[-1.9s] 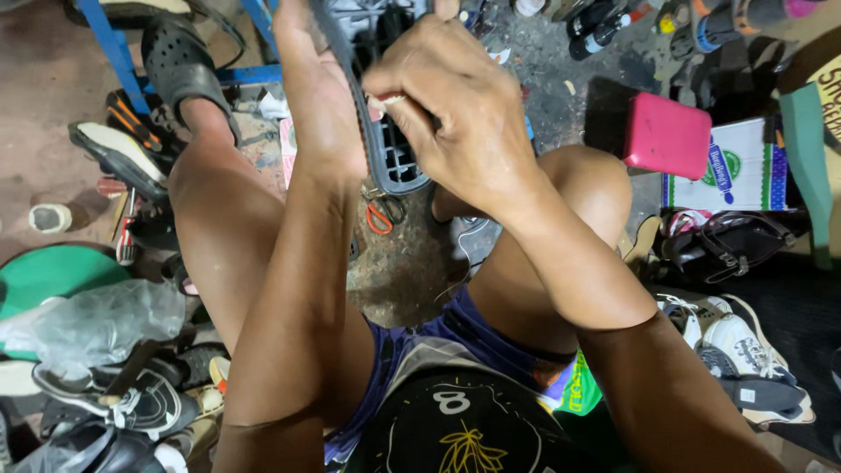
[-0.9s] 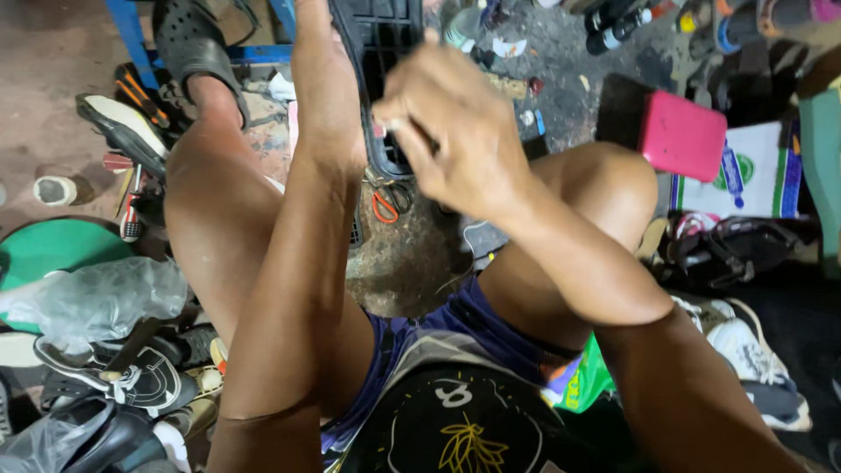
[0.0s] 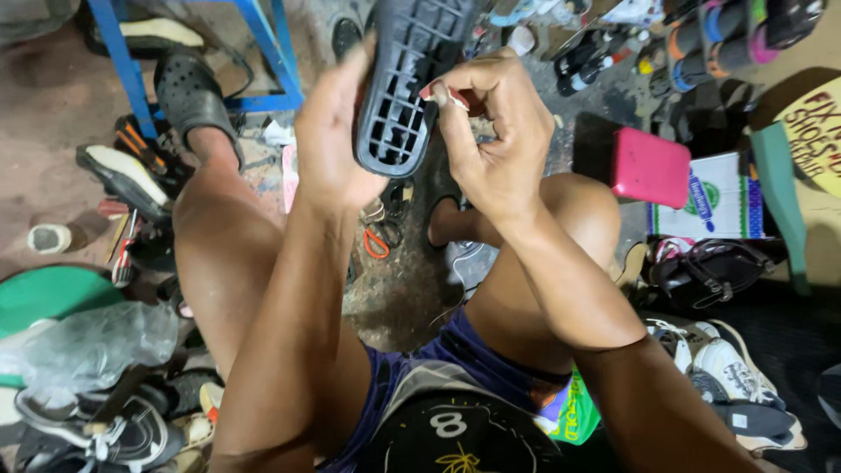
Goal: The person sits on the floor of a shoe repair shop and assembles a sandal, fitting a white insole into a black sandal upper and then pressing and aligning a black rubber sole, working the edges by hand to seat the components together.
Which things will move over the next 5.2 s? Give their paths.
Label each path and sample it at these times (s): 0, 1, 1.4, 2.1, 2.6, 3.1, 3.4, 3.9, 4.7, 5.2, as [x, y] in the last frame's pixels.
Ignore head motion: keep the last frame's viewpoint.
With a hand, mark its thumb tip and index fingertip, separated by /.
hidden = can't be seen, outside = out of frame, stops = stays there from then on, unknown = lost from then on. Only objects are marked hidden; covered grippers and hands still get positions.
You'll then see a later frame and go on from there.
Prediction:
black rubber sole: [418, 53] [435, 44] [415, 49] [420, 57] [461, 62] [491, 89] [488, 77] [468, 75] [463, 56] [490, 97]
small red sandpaper piece: [436, 95] [399, 109] [376, 145] [418, 112] [410, 143] [413, 161] [415, 163] [429, 131] [411, 133] [530, 118]
left hand: [355, 42]/[401, 37] [312, 32]/[434, 32] [293, 37]/[418, 31] [348, 56]/[412, 67] [380, 76]/[427, 67] [410, 93]/[459, 85] [408, 91]/[456, 78] [390, 87]/[450, 58] [394, 81]/[435, 36] [380, 116]/[454, 77]
right hand: [446, 86]/[448, 87] [410, 98]/[410, 97] [387, 126]/[386, 129] [424, 106]/[420, 108] [424, 137]/[419, 125] [415, 151]/[416, 143] [416, 149]/[419, 141] [437, 125]/[438, 118] [425, 118]/[428, 119] [544, 111]/[552, 113]

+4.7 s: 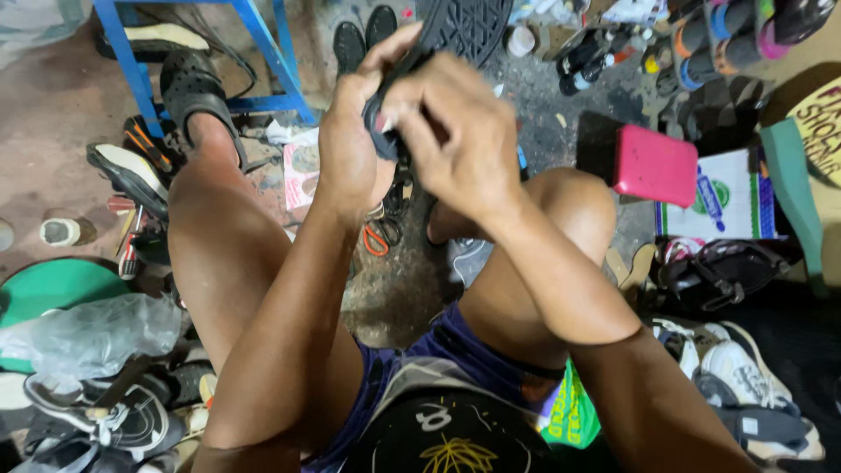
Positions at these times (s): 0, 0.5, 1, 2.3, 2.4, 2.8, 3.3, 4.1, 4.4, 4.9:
black rubber sole: [440, 46] [464, 86] [483, 160] [502, 236] [499, 239] [487, 254] [494, 280] [486, 363] [499, 389] [502, 388]
small red sandpaper piece: [382, 121] [498, 103] [528, 222] [528, 234] [525, 236] [511, 225] [505, 226] [497, 315] [520, 349] [534, 356]
left hand: [372, 72]/[413, 27] [353, 105]/[429, 66] [374, 171]/[440, 135] [410, 148]/[476, 188] [396, 150]/[481, 193] [395, 142]/[483, 189] [433, 173]/[480, 197] [434, 268]/[471, 270] [452, 290]/[486, 292] [457, 286]/[497, 295]
right hand: [397, 106]/[397, 106] [511, 96]/[519, 98] [535, 217]/[532, 203] [521, 243]/[531, 228] [520, 243]/[527, 230] [505, 231]/[515, 225] [501, 233]/[510, 226] [505, 319]/[509, 317] [524, 352]/[530, 348] [536, 354]/[543, 352]

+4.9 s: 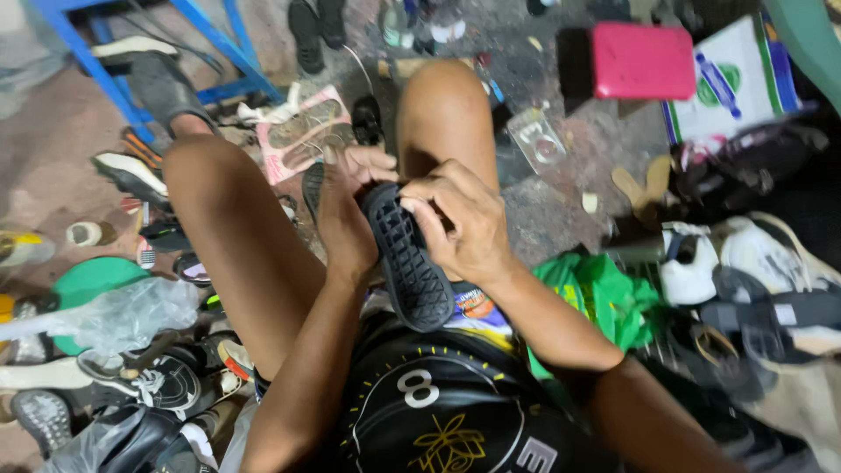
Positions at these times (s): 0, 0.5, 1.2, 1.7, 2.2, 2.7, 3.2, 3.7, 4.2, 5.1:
black rubber sole: [407, 256] [392, 243] [392, 248] [388, 234] [391, 245] [387, 242] [389, 237] [394, 237] [390, 242] [399, 243]
small red sandpaper piece: [402, 200] [419, 187] [358, 197] [399, 157] [357, 188] [358, 176] [375, 182] [372, 174] [374, 178] [395, 170]
left hand: [326, 154]/[386, 167] [309, 142]/[378, 155] [307, 142]/[389, 153] [286, 144]/[372, 153] [301, 146]/[385, 160] [291, 148]/[379, 157] [284, 152]/[368, 152] [287, 158]/[370, 153] [283, 166]/[365, 155] [330, 159]/[399, 169]
right hand: [406, 199]/[407, 192] [417, 188]/[418, 182] [370, 189]/[361, 179] [400, 169]/[399, 161] [366, 187]/[360, 178] [369, 184]/[356, 172] [383, 184]/[384, 175] [377, 179]/[377, 171] [376, 184]/[380, 175] [394, 180]/[394, 172]

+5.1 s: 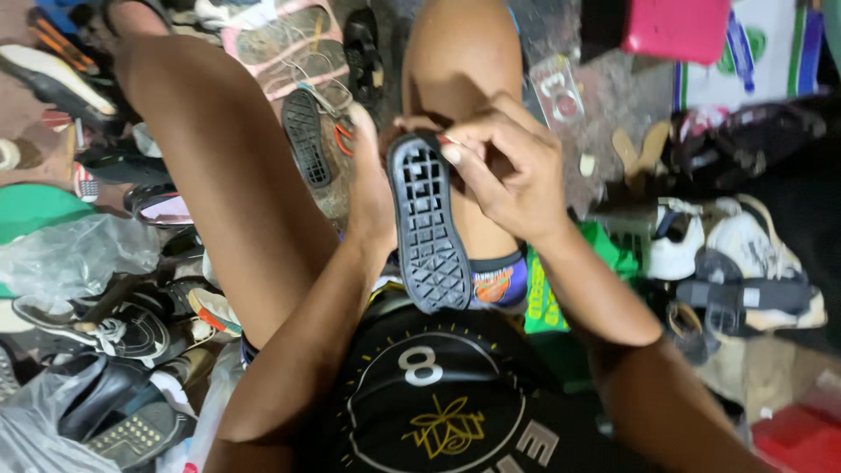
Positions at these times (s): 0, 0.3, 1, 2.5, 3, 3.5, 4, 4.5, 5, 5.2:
black rubber sole: [428, 221] [435, 221] [427, 234] [433, 225] [435, 228] [422, 225] [420, 113] [421, 136] [399, 109] [390, 134]
small red sandpaper piece: [445, 141] [453, 145] [426, 136] [441, 135] [432, 137] [428, 133] [423, 130] [400, 77] [383, 139] [383, 149]
left hand: [352, 108]/[435, 130] [396, 129]/[448, 118] [384, 131]/[418, 147] [385, 133]/[431, 103] [386, 138]/[425, 122] [374, 116]/[428, 108] [332, 25]/outside [347, 43]/[429, 6] [304, 34]/outside [284, 41]/outside
right hand: [442, 152]/[444, 144] [457, 151]/[458, 141] [430, 143]/[429, 131] [446, 137]/[449, 129] [443, 142]/[437, 130] [432, 191]/[411, 172] [429, 138]/[434, 130] [419, 99]/[419, 92] [394, 134]/[391, 124] [393, 164]/[387, 155]

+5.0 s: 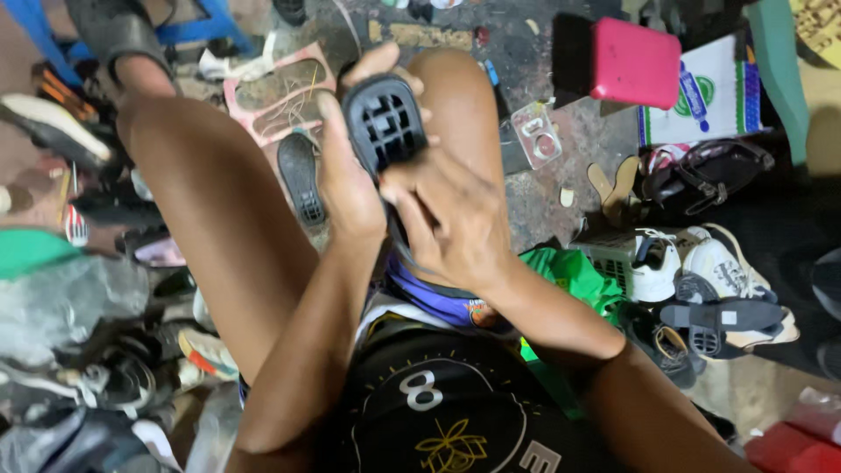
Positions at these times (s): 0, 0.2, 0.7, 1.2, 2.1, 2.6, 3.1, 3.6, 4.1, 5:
black rubber sole: [397, 158] [389, 179] [363, 166] [349, 179] [322, 197] [299, 172] [299, 170] [294, 170] [287, 167] [263, 153]
small red sandpaper piece: [385, 185] [385, 193] [349, 195] [348, 224] [246, 106] [297, 148] [318, 183] [305, 176] [284, 190] [282, 178]
left hand: [315, 98]/[388, 56] [296, 103]/[376, 65] [289, 124]/[360, 83] [252, 120]/[319, 69] [222, 124]/[292, 92] [201, 118]/[261, 78] [204, 117]/[263, 71] [200, 118]/[260, 77] [196, 118]/[254, 79] [185, 136]/[246, 91]
right hand: [395, 181]/[393, 172] [393, 206]/[389, 198] [355, 190]/[355, 180] [356, 227]/[350, 219] [257, 118]/[255, 115] [303, 149]/[297, 144] [333, 173]/[335, 178] [320, 180]/[300, 159] [289, 185]/[269, 173] [280, 168]/[281, 166]

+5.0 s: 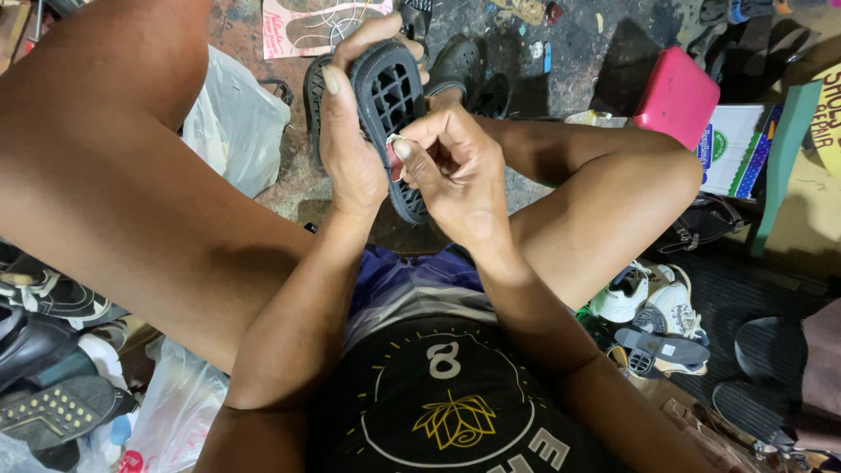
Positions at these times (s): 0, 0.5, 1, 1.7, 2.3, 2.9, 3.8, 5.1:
black rubber sole: [394, 125] [415, 132] [413, 114] [399, 146] [398, 129] [392, 125] [385, 121] [380, 129]
small red sandpaper piece: [396, 154] [405, 135] [401, 127] [431, 163] [398, 165] [395, 166] [392, 163] [399, 198]
left hand: [322, 80]/[392, 40] [347, 91]/[416, 55] [358, 98]/[420, 63] [319, 57]/[393, 34] [326, 81]/[391, 46] [315, 72]/[380, 35] [309, 72]/[383, 49] [292, 63]/[371, 52]
right hand: [396, 141]/[401, 141] [410, 137]/[417, 142] [415, 138]/[421, 138] [438, 153]/[435, 142] [405, 164]/[412, 163] [400, 164]/[406, 158] [402, 163]/[412, 155] [397, 188]/[399, 175]

